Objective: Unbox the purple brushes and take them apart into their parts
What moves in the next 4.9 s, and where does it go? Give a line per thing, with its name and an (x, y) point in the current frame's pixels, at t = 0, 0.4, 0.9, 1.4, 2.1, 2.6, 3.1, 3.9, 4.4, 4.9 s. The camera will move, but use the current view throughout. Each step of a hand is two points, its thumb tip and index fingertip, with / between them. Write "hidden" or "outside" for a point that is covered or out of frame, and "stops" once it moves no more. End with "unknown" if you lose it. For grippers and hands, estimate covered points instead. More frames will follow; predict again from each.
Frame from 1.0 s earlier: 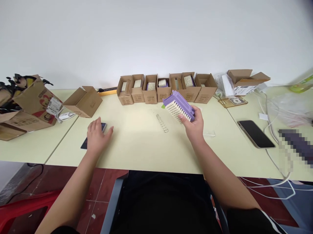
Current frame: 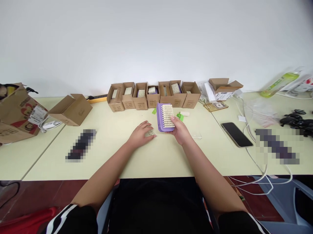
purple brush: (166, 118) (157, 124) (193, 106) (198, 113) stops
metal spring: (151, 132) (141, 125) (144, 127) (149, 132) (154, 138) (155, 131) (164, 118) (169, 117) stops
clear plastic cover: (197, 136) (197, 136) (197, 136) (197, 136) (187, 138) (166, 129) (172, 115) (175, 115) stops
flat green plastic piece: (155, 111) (155, 111) (155, 111) (155, 111) (155, 111) (155, 111) (158, 108) (162, 111) (164, 112) (164, 112)
green plastic holder: (180, 116) (180, 116) (180, 116) (180, 116) (180, 116) (180, 116) (180, 110) (180, 111) stops
small cardboard box: (191, 95) (191, 95) (191, 95) (191, 95) (191, 95) (191, 95) (191, 95) (191, 95) (188, 92) (197, 90)
left hand: (156, 136)/(154, 130) (146, 125)/(143, 124) (150, 128)/(147, 125) (155, 137)/(154, 129) (159, 146)/(159, 134) (159, 139)/(153, 120) (168, 127)/(163, 111) (173, 126)/(169, 112) (145, 125)/(143, 116) (144, 123)/(143, 116)
right hand: (171, 116)/(167, 117) (159, 123)/(161, 121) (195, 107)/(198, 105) (204, 110)/(202, 115) (189, 142)/(186, 133) (167, 131)/(164, 124) (171, 118)/(174, 111) (172, 119)/(175, 111) (187, 99)/(194, 89) (197, 88)/(203, 86)

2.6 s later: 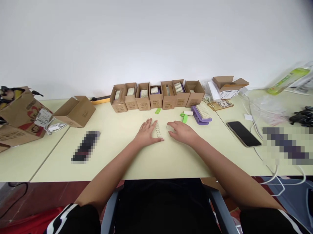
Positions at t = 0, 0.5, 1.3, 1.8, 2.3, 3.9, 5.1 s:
metal spring: (158, 131) (168, 114) (173, 115) (171, 109) stops
clear plastic cover: (170, 129) (175, 115) (179, 115) stops
flat green plastic piece: (158, 110) (161, 108) (165, 110) (168, 111) stops
green plastic holder: (184, 118) (183, 109) (184, 110) stops
small cardboard box: (195, 94) (195, 94) (195, 94) (192, 91) (201, 89) (161, 123) (147, 116)
left hand: (163, 139)/(157, 120) (172, 126)/(166, 111) (176, 126)/(173, 111) (148, 125)/(146, 116) (147, 123)/(146, 116) (150, 119)/(152, 113) (138, 112)/(144, 112)
right hand: (171, 131)/(168, 124) (174, 118)/(177, 111) (175, 118)/(179, 110) (191, 98)/(198, 88) (201, 86)/(207, 84) unknown

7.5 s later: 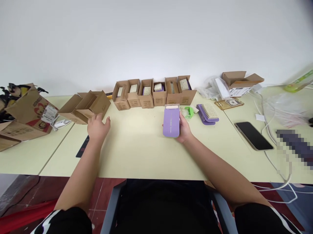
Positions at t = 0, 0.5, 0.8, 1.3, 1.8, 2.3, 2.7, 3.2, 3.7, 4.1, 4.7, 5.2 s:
purple brush: (171, 122) (164, 128) (164, 129) (156, 141) (158, 143) (158, 143) (156, 135) (149, 128) (150, 128) (157, 134) (159, 146) (156, 145)
clear plastic cover: hidden (169, 114) (169, 115) (163, 124) (164, 126) (174, 119) (171, 117) (170, 118) (164, 113) stops
small white roller: (172, 107) hidden hidden hidden hidden hidden hidden (148, 114) (148, 113) (158, 118) hidden hidden
left hand: (111, 117)/(106, 114) (169, 130)/(167, 119) (165, 129)/(167, 122) (163, 132)/(165, 127) (165, 131)/(165, 133) (165, 130)/(166, 133) (154, 120)/(160, 125) (140, 115)/(150, 116) (142, 117)/(154, 117) (152, 120)/(162, 124) (165, 130)/(169, 141) (166, 132)/(167, 136)
right hand: (180, 111)/(169, 114) (168, 117)/(168, 118) (170, 114)/(168, 116) (162, 123)/(162, 128) (163, 121)/(164, 129) (173, 114)/(172, 119) (166, 122)/(173, 111) (164, 123)/(169, 110) (161, 118)/(162, 106) (160, 117)/(160, 120) (163, 126)/(167, 138) (163, 125)/(169, 137)

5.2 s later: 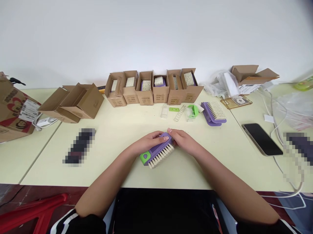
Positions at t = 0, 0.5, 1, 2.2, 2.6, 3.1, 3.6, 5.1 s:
purple brush: (158, 151) (155, 151) (155, 152) (159, 159) (163, 142) (164, 140) (165, 140) (165, 152)
small white roller: hidden hidden hidden (169, 138) (172, 130) (172, 128) (175, 127) (177, 140)
left hand: (170, 138)/(170, 140) (168, 143)/(169, 141) (169, 144)/(168, 145) (168, 140)/(168, 143) (168, 153)/(168, 130) (166, 149)/(166, 130) (170, 148)/(170, 130) (173, 143)/(169, 142)
right hand: (167, 129)/(172, 141) (165, 131)/(170, 143) (164, 131)/(172, 145) (164, 141)/(173, 146) (169, 129)/(173, 137) (169, 126)/(172, 136) (172, 127)/(176, 136) (167, 144)/(173, 145)

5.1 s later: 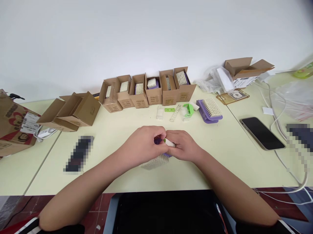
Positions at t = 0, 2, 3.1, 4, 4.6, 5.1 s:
purple brush: (157, 156) (154, 146) (154, 141) (159, 133) (161, 131) (156, 129)
small white roller: (170, 142) hidden (196, 116) (194, 119) stops
metal spring: hidden hidden hidden (160, 129) (166, 126) (169, 129)
left hand: (164, 146)/(161, 146) (162, 135)/(161, 133) (159, 129)/(157, 129) (163, 145)/(157, 125) (163, 140)/(164, 127) (163, 139)/(169, 129)

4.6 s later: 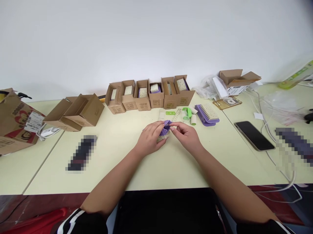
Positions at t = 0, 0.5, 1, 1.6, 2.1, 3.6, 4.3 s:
purple brush: (164, 130) (159, 128) (159, 129) (153, 123) (154, 123) (152, 121) (163, 128)
metal spring: (168, 125) (171, 129) (171, 129) (184, 116) (178, 119) (180, 119) hidden
left hand: (165, 139)/(167, 126) (165, 138)/(171, 129) (164, 138)/(171, 128) (156, 129)/(155, 116) (157, 129)/(156, 116) (157, 129)/(146, 118) (146, 121)/(155, 123)
right hand: (171, 128)/(169, 127) (169, 130)/(169, 133) (170, 131)/(172, 133) (191, 116)/(192, 119) (181, 119)/(182, 119) (169, 128)/(167, 122) (173, 121)/(173, 116)

